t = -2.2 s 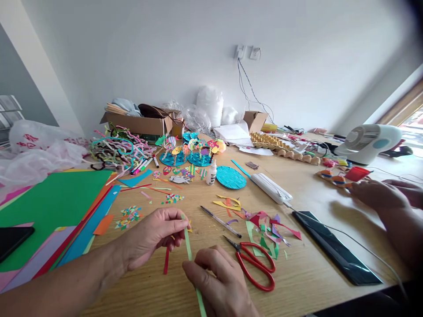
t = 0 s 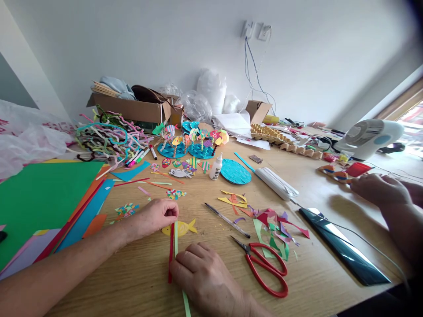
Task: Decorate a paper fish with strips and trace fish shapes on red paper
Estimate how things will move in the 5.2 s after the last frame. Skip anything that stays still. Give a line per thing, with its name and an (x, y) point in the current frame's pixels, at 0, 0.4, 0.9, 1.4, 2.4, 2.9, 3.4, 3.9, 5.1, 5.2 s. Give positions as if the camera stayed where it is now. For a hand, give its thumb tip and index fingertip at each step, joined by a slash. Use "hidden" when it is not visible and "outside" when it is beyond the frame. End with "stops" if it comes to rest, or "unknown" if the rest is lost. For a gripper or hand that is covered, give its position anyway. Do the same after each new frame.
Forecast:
light green paper strip: (177, 254) (176, 251) (175, 251) (176, 251) (176, 252) (176, 254) (176, 275) (174, 279) (171, 273) (171, 276)
left hand: (174, 218)/(173, 221) (174, 218)/(173, 221) (174, 217)/(173, 222) (174, 218)/(174, 222) (172, 218)/(173, 223) (172, 218)/(174, 222) (171, 206)/(176, 212) (156, 270)/(182, 264) (152, 279)/(180, 269) (151, 281)/(182, 270)
right hand: (170, 274)/(178, 279) (171, 273)/(177, 278) (171, 270)/(177, 277) (170, 269)/(176, 277) (171, 269)/(174, 277) (172, 271)/(173, 276) (197, 283)/(185, 287) (188, 231)/(181, 239) (180, 220)/(175, 227) (182, 214)/(176, 219)

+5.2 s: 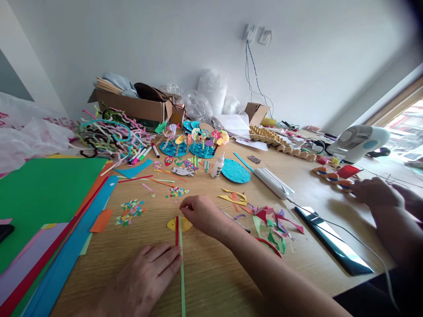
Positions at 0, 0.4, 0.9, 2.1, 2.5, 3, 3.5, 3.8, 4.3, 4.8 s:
light green paper strip: (182, 264) (197, 289) (197, 289) (197, 289) (200, 286) stops
red paper strip: (177, 237) (177, 237) (177, 237) (177, 237) (177, 237) (182, 248) (182, 246) (186, 257) (185, 246) (183, 244)
left hand: (160, 271)/(188, 261) (146, 228)/(170, 220) (150, 240)/(173, 238) (153, 238)/(175, 236) (170, 253)/(183, 255) (171, 247)/(182, 254) (177, 254)/(184, 260) (185, 249)/(186, 253) (188, 244)/(189, 250) (165, 232)/(182, 235)
right hand: (187, 210)/(180, 215) (213, 257)/(205, 261) (194, 316)/outside outside (203, 284)/(201, 292) (192, 276)/(193, 281) (191, 272)/(191, 277) (192, 260)/(192, 268) (194, 255)/(186, 250) (189, 249)/(188, 252)

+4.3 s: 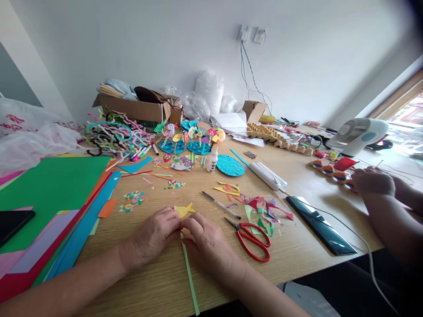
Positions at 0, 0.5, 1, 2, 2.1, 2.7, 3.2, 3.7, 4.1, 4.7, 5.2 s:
red paper strip: (181, 230) (179, 228) (179, 227) (187, 225) (189, 226) (200, 222) (193, 220) (193, 215) (189, 212) (182, 211) (181, 211)
left hand: (183, 226)/(183, 231) (162, 216)/(177, 219) (162, 222)/(176, 221) (161, 223)/(177, 222) (160, 222)/(177, 222) (167, 212)/(173, 218) (193, 211)/(181, 224) (196, 206)/(186, 218) (191, 204)/(183, 210) (181, 202)/(177, 206) (178, 204)/(177, 207)
right hand: (188, 236)/(181, 231) (184, 231)/(183, 233) (185, 232)/(184, 236) (195, 227)/(193, 234) (199, 229)/(198, 236) (210, 226)/(208, 234) (199, 225)/(196, 234) (200, 223)/(200, 233) (195, 224)/(193, 230) (189, 225)/(190, 229) (187, 227)/(188, 230)

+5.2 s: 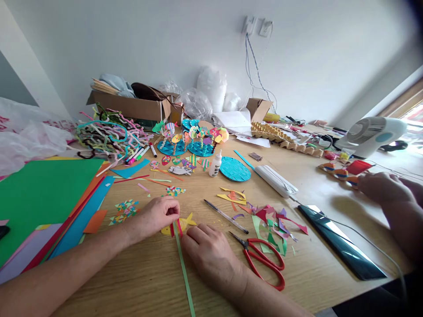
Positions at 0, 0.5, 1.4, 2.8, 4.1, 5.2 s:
left hand: (176, 215)/(175, 219) (174, 214)/(173, 219) (173, 213)/(173, 218) (173, 214)/(174, 219) (172, 214)/(176, 218) (164, 249)/(183, 243)
right hand: (186, 245)/(187, 248) (186, 245)/(187, 249) (186, 247)/(186, 250) (185, 246)/(186, 250) (186, 250)/(186, 253) (189, 224)/(182, 230)

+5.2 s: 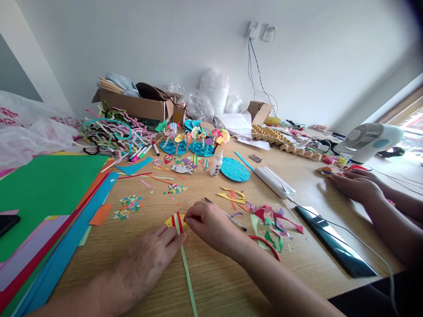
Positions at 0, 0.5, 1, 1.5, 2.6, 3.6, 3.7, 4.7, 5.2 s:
right hand: (190, 219)/(184, 224) (186, 221)/(182, 229) (184, 216)/(180, 222) (185, 210)/(179, 215) (183, 213)/(179, 218) (183, 213)/(177, 217) (183, 213)/(177, 218) (188, 221)/(182, 228) (183, 216)/(180, 222)

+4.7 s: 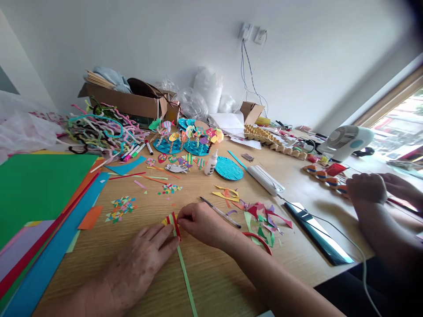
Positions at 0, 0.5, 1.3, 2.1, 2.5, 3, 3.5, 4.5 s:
light green paper strip: (183, 264) (183, 264) (181, 255) (181, 272) (185, 263) (189, 262) (180, 251) (202, 253)
left hand: (161, 244)/(180, 240) (163, 244)/(179, 240) (159, 240)/(173, 243) (175, 280)/(191, 277) (194, 266)/(189, 276) (192, 265)/(192, 274) (149, 232)/(171, 231) (193, 246)/(190, 257)
right hand: (184, 222)/(178, 229) (178, 216)/(175, 222) outside outside (223, 285)/(214, 281) (204, 276)/(200, 286) (213, 280)/(208, 291) (203, 270)/(205, 262)

